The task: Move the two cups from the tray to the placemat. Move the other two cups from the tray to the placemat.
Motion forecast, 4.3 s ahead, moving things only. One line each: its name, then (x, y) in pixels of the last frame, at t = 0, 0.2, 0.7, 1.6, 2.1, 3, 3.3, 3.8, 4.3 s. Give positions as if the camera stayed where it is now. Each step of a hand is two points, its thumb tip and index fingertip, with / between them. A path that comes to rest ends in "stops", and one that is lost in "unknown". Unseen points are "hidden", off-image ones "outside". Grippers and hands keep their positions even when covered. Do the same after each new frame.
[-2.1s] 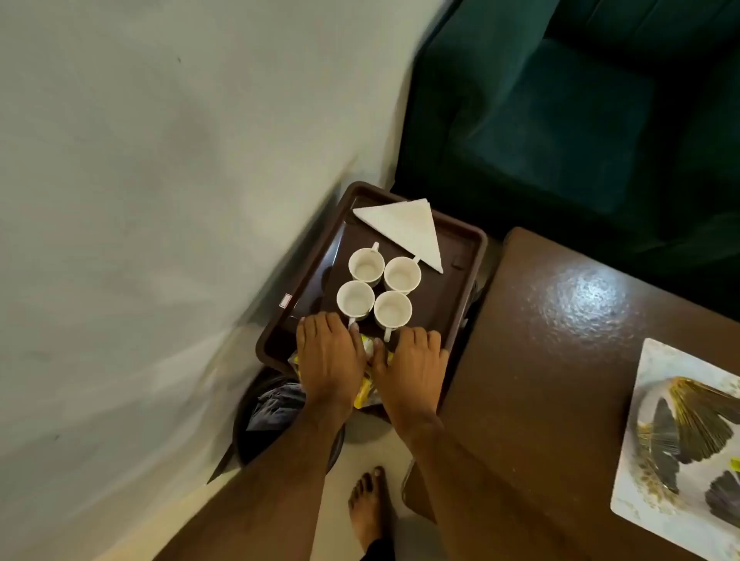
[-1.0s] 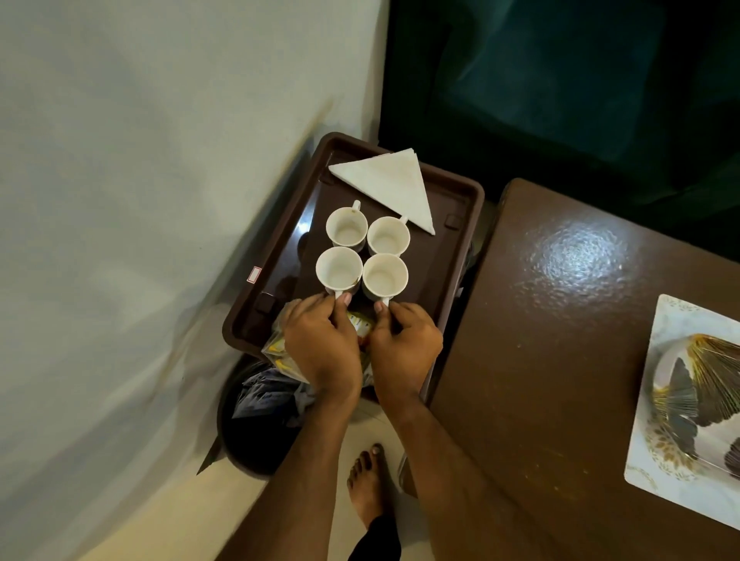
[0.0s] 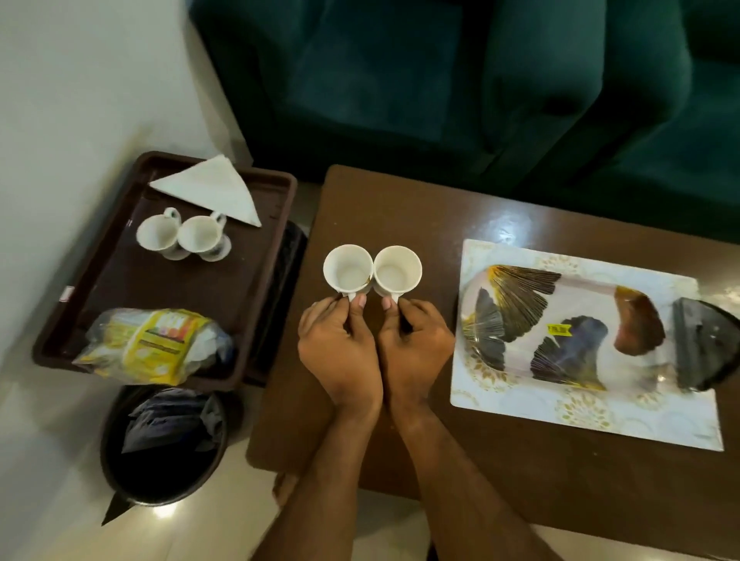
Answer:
small white cup: (348, 270) (432, 286) (545, 325) (542, 336) (541, 335) (539, 343) stops
small white cup: (397, 271) (481, 288) (601, 332) (597, 346) stops
left hand: (353, 296)/(357, 297) (440, 313)/(442, 317) (561, 351)/(554, 350) (564, 361)/(556, 358) (566, 360)/(559, 362) (483, 337)/(474, 330) (368, 310)/(359, 297) (186, 244)/(185, 233) (169, 221)/(176, 203)
right hand: (392, 300)/(389, 302) (475, 317)/(472, 316) (599, 359)/(597, 359) (601, 373)/(598, 373) (602, 376)/(600, 376) (543, 333)/(555, 323) (402, 301)/(417, 276) (254, 248)/(242, 213) (220, 238)/(206, 195)

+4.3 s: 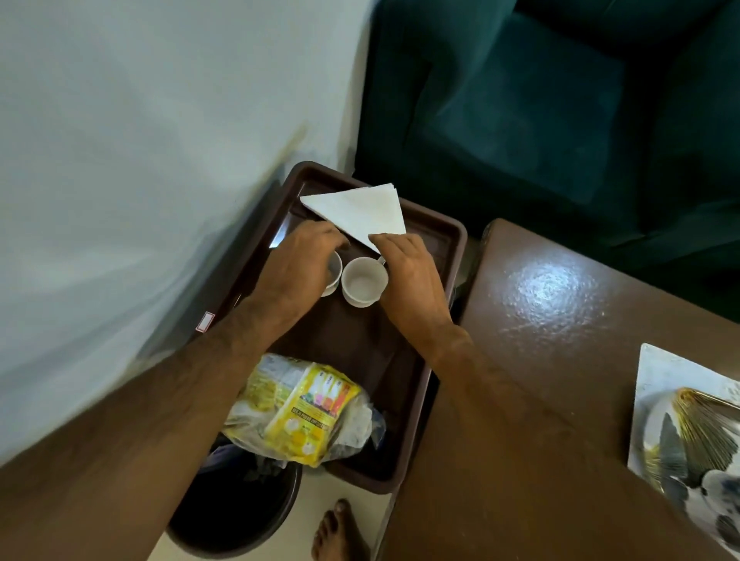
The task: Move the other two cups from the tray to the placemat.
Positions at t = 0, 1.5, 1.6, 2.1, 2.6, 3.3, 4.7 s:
small white cup: (328, 273) (327, 274) (328, 275) (381, 269) (550, 322) outside outside
small white cup: (364, 281) (373, 270) (374, 270) (436, 260) (623, 332) outside outside
left hand: (331, 256)/(340, 235) (339, 301)/(340, 297) (340, 300)/(342, 293) (388, 297)/(386, 295) (549, 344)/(539, 341) outside outside
right hand: (379, 287)/(377, 234) (373, 291)/(375, 298) (375, 291)/(376, 297) (429, 287)/(431, 284) (592, 352)/(591, 346) outside outside

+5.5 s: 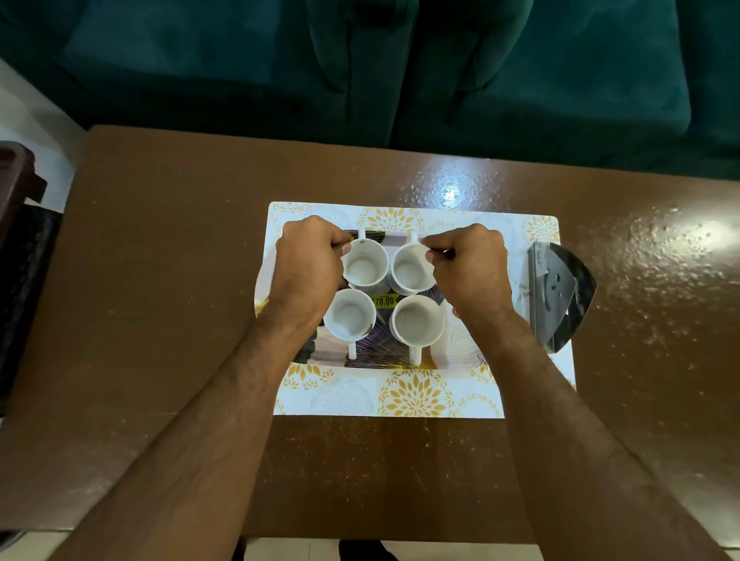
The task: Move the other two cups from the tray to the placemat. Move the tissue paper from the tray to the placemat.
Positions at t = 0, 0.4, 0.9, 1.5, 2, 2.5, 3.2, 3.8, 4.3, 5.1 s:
folded white tissue paper: outside outside outside outside outside outside outside outside outside (165, 240)
left hand: (338, 243)/(344, 245) (335, 249)/(343, 258) (338, 242)/(348, 243) (252, 244)/(240, 213) outside outside outside outside outside (139, 241)/(150, 217)
right hand: (436, 249)/(427, 234) (437, 249)/(427, 235) (438, 252)/(426, 239) (319, 242)/(342, 198) (22, 268)/(28, 210) outside outside outside outside (141, 276)/(158, 223)

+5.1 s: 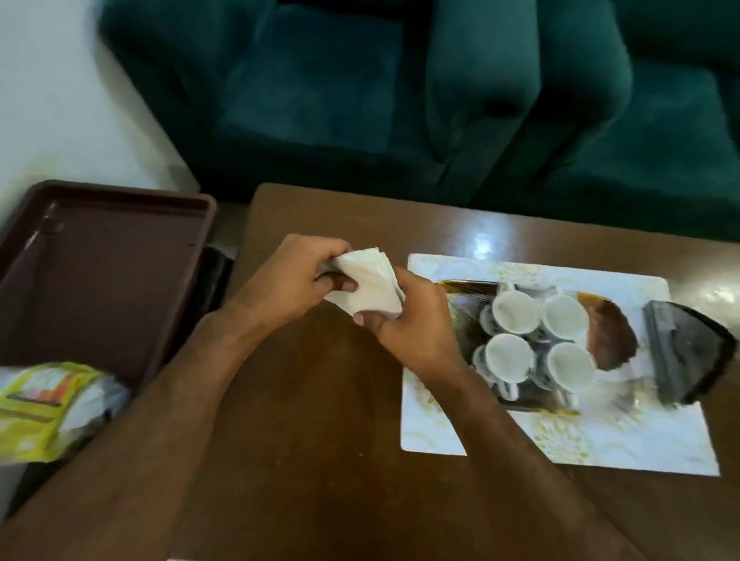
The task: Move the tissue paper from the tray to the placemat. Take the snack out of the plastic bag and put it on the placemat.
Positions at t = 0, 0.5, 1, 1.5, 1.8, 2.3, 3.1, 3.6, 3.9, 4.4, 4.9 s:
folded white tissue paper: (368, 282) (641, 298) outside outside outside outside outside outside outside hidden hidden
left hand: (348, 282)/(357, 262) (588, 306)/(599, 287) (709, 281)/(730, 298) (692, 302)/(722, 319) (674, 304)/(720, 320) (690, 320)/(725, 326) (695, 328)/(719, 322) (676, 318)/(663, 273) (531, 306)/(515, 251) (179, 314)/(172, 265) (12, 387)/(26, 357)
right hand: (353, 312)/(368, 268) (617, 326)/(636, 306) outside (735, 362)/outside (732, 358)/outside (730, 347)/outside (721, 357)/outside (688, 333)/outside (529, 311)/(586, 271) (214, 333)/(234, 256) (34, 395)/(48, 338)

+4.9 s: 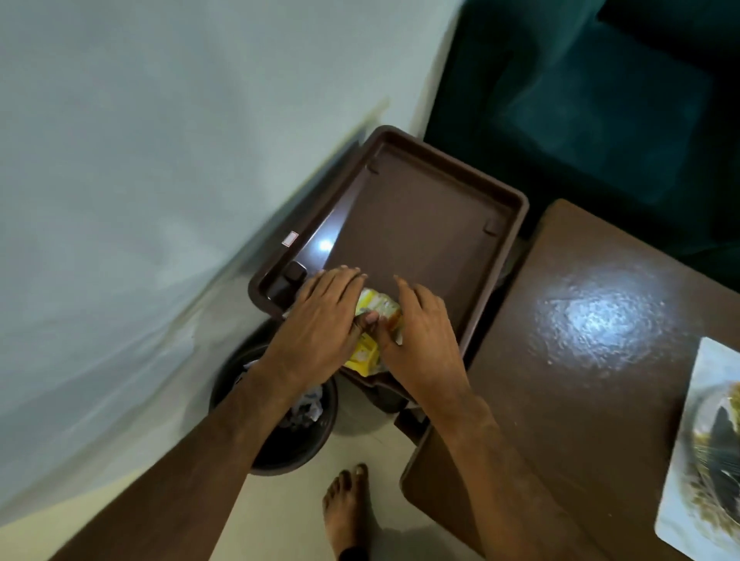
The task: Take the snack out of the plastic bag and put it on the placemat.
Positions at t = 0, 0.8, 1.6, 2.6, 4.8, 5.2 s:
clear plastic zip bag: (369, 332) (379, 266) (400, 264) (398, 267) (405, 271) (408, 275)
yellow snack packets: (369, 332) (386, 266) (398, 258) (384, 254) (367, 248) (380, 253)
left hand: (373, 307)/(360, 279) (373, 259)/(319, 237) (373, 242)/(378, 243) (354, 241)/(355, 234) (322, 221)/(338, 231) unknown
right hand: (377, 319)/(398, 275) (394, 270)/(420, 258) (420, 269)/(419, 269) (440, 264)/(438, 260) unknown

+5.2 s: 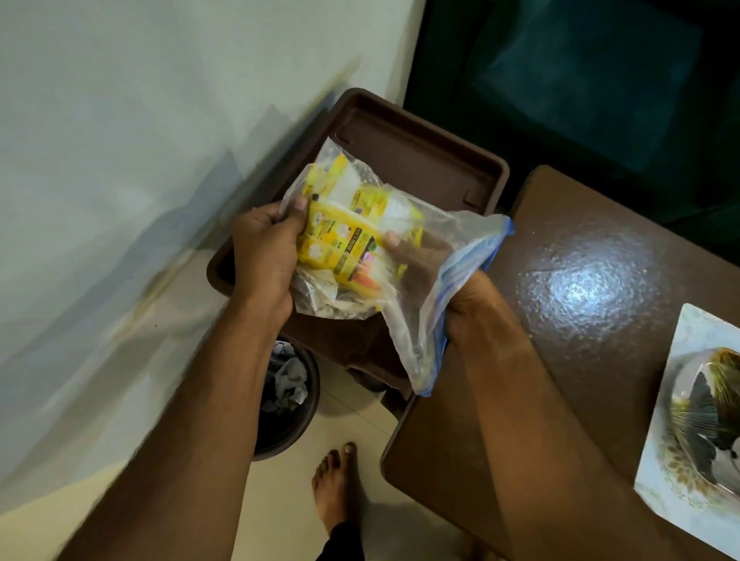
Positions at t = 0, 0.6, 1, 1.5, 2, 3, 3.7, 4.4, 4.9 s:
clear plastic zip bag: (376, 249) (382, 256) (391, 259) (403, 248) (382, 254) (337, 262) (360, 244) (393, 233) (339, 302)
yellow snack packets: (347, 227) (369, 235) (382, 240) (409, 235) (401, 244) (405, 216) (398, 218) stops

